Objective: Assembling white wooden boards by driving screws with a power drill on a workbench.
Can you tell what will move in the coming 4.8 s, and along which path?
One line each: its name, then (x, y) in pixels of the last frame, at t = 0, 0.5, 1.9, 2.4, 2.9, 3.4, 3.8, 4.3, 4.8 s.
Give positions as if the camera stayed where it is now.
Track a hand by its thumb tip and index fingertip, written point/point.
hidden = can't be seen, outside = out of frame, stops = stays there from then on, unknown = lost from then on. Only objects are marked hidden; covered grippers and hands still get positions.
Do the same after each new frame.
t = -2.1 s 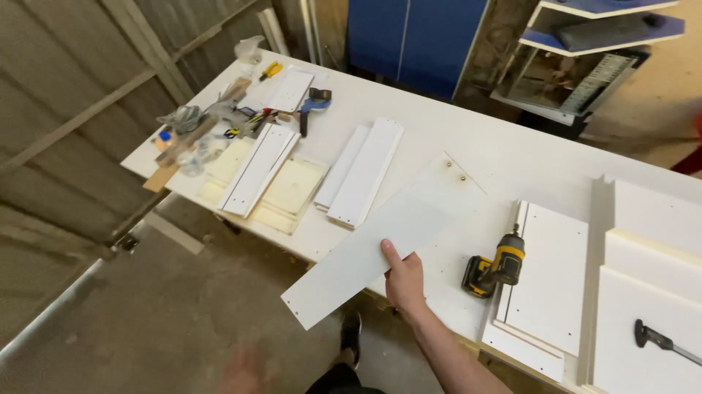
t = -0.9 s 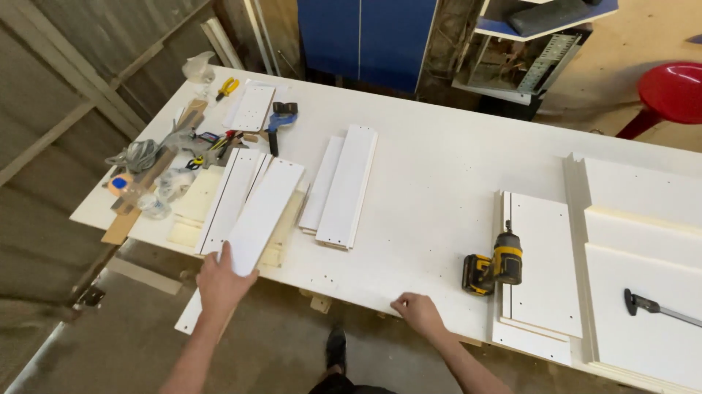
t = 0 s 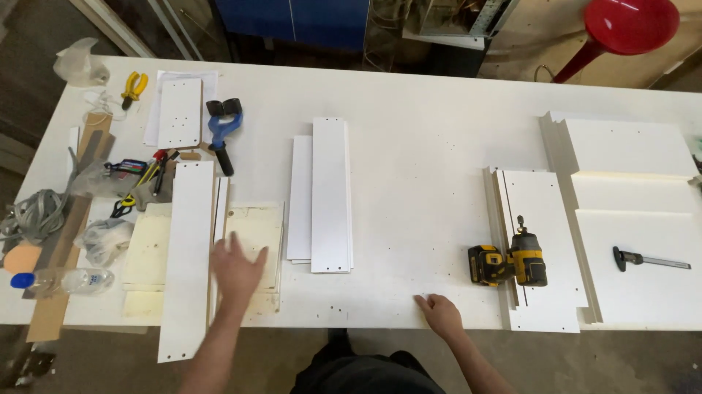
long white grooved board: (330, 194) (327, 194) (416, 325) (397, 268) (408, 241) stops
yellow and black cordless drill: (513, 259) (513, 259) (513, 259) (510, 258) (490, 234) (464, 177) stops
left hand: (266, 246)/(230, 232) (346, 208)/(318, 188) (403, 337)/(429, 324) (412, 284)/(395, 257) (428, 257)/(410, 235) (437, 165)/(466, 140) (436, 166)/(459, 147) (441, 167)/(454, 151) (441, 167)/(451, 151)
right hand: (416, 297)/(434, 312) (414, 298)/(427, 313) (442, 287)/(445, 221) (485, 285)/(519, 271) (472, 226)/(477, 231) (451, 172)/(456, 179) stops

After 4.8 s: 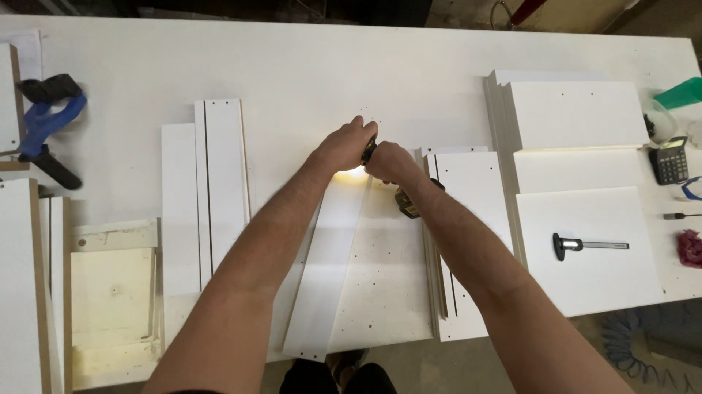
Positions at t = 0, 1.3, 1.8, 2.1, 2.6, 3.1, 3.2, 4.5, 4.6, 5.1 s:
long white grooved board: (330, 254) (330, 254) (330, 254) (330, 254) (330, 254) (327, 242) (337, 202) (350, 212) stops
yellow and black cordless drill: (388, 173) (401, 177) (396, 178) (397, 177) (394, 176) (416, 320) (405, 341) (371, 306) stops
left hand: (358, 160)/(369, 138) (367, 164)/(385, 141) (368, 163)/(384, 142) (366, 166)/(383, 143) (369, 164)/(382, 127) (337, 305)/(327, 267) (343, 268)/(336, 236) (334, 292)/(349, 270) stops
right hand: (368, 162)/(377, 175) (386, 170)/(389, 182) (376, 168)/(384, 180) (376, 168)/(384, 182) (376, 173)/(382, 181) (398, 311)/(399, 312) (388, 331)/(393, 337) (351, 289)/(361, 295) (351, 289)/(361, 295) (347, 300)/(358, 296)

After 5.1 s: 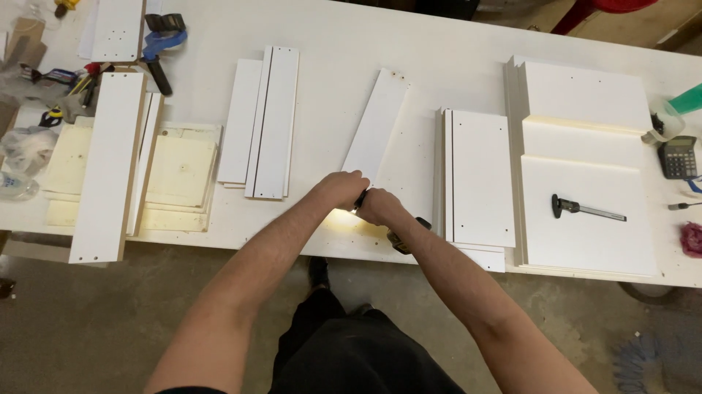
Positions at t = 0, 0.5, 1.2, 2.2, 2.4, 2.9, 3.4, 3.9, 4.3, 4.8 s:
long white grooved board: (373, 140) (373, 140) (373, 140) (373, 140) (373, 140) (373, 140) (373, 140) (369, 134) (279, 133) (174, 167)
yellow and black cordless drill: (380, 213) (379, 213) (384, 210) (391, 213) (391, 214) (391, 216) (429, 185) (436, 177) stops
left hand: (348, 207)/(363, 192) (352, 205)/(360, 193) (355, 200)/(364, 190) (364, 209)/(372, 197) (362, 209)/(369, 196) (364, 210)/(371, 197) (309, 210)/(300, 196) (378, 167)/(356, 141) (285, 182)/(258, 152) (195, 192)/(166, 177)
right hand: (359, 211)/(368, 215) (361, 209)/(368, 210) (363, 208)/(370, 211) (371, 212)/(378, 215) (371, 212)/(378, 212) (370, 213)/(378, 215) (416, 185)/(421, 185) (422, 178)/(428, 177) stops

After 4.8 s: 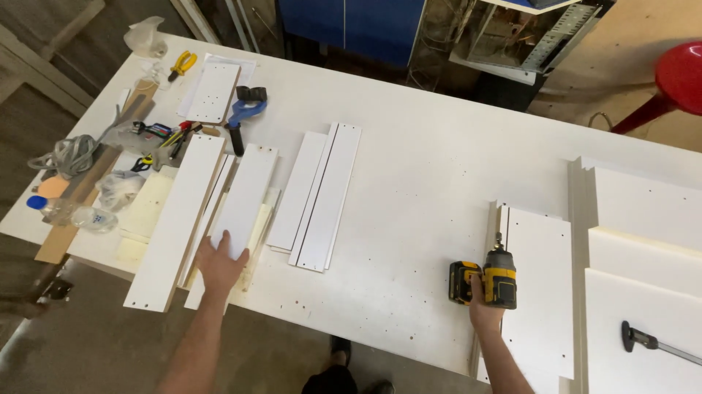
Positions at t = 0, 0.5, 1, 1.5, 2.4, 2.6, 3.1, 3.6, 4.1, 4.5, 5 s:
long white grooved board: (327, 195) (330, 193) (353, 190) (378, 186) (396, 200) (401, 203) (424, 243) (420, 257) (400, 265) (386, 251) (398, 228)
left hand: (247, 249)/(224, 231) (344, 223)/(324, 197) (358, 228)/(344, 193) (391, 230)/(371, 192) (419, 252)/(400, 219) (425, 260)/(407, 228) (433, 299)/(397, 219) (410, 319)/(388, 294) (365, 294)/(366, 288) (360, 267)/(355, 257) (376, 249)/(368, 241)
right hand: (474, 277)/(483, 275) (473, 279)/(484, 275) (472, 275)/(473, 277) (397, 322)/(410, 296) (405, 328)/(407, 319) (405, 332)/(409, 331) (433, 335)/(423, 345) (409, 347)/(415, 321) (394, 338)/(394, 320) (426, 319)/(439, 311) (461, 264)/(472, 262)

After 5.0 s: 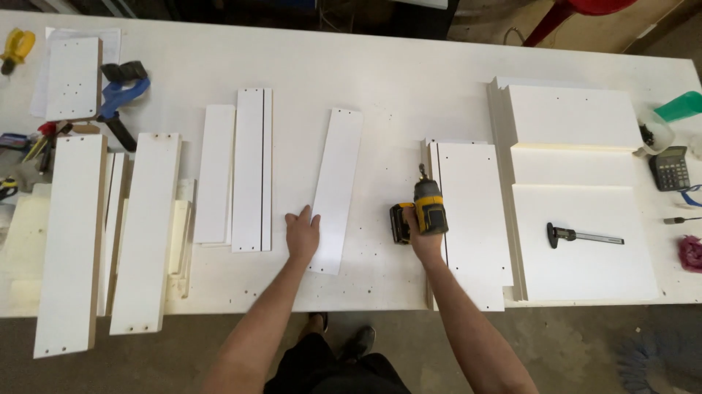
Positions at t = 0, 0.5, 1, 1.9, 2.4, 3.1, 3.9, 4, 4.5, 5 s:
yellow and black cordless drill: (422, 211) (351, 259) (345, 268) (352, 265) (350, 265) (362, 272) (364, 269) (362, 270) (374, 157) (375, 111)
left hand: (316, 216)/(307, 210) (323, 269)/(330, 235) (317, 272)/(321, 243) (316, 270)/(326, 251) (312, 270)/(324, 249) (326, 274)/(338, 256) (329, 273)/(339, 253) (326, 271)/(336, 251) (340, 146)/(359, 128) (347, 101)/(357, 89)
right hand: (401, 211)/(411, 207) (338, 269)/(349, 262) (330, 269)/(339, 269) (331, 265)/(341, 266) (331, 269)/(340, 267) (340, 271)/(351, 268) (340, 270)/(352, 269) (338, 274)/(350, 266) (351, 157)/(360, 158) (361, 111)/(365, 117)

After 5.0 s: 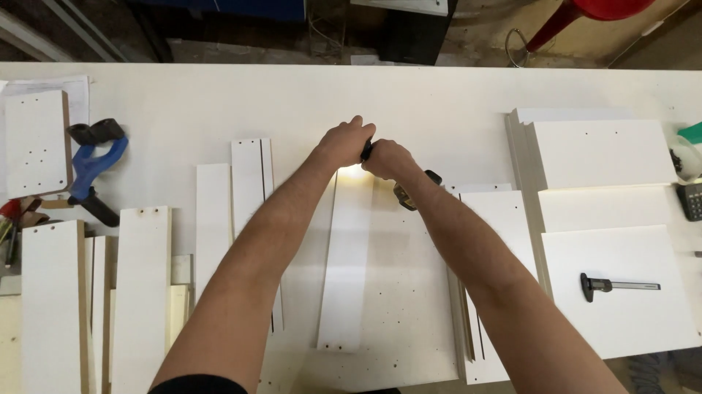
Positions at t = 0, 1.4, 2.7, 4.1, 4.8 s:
long white grooved board: (347, 252) (347, 252) (347, 252) (344, 253) (128, 330)
yellow and black cordless drill: (387, 166) (393, 163) (399, 165) (442, 262) (438, 258)
left hand: (355, 158)/(366, 143) (361, 150)/(374, 135) (369, 157)/(375, 142) (364, 268)/(337, 239) (163, 339)/(124, 320)
right hand: (370, 163)/(376, 170) (374, 161)/(381, 167) (377, 162)/(385, 167) (429, 259)/(434, 258) (422, 265)/(427, 258)

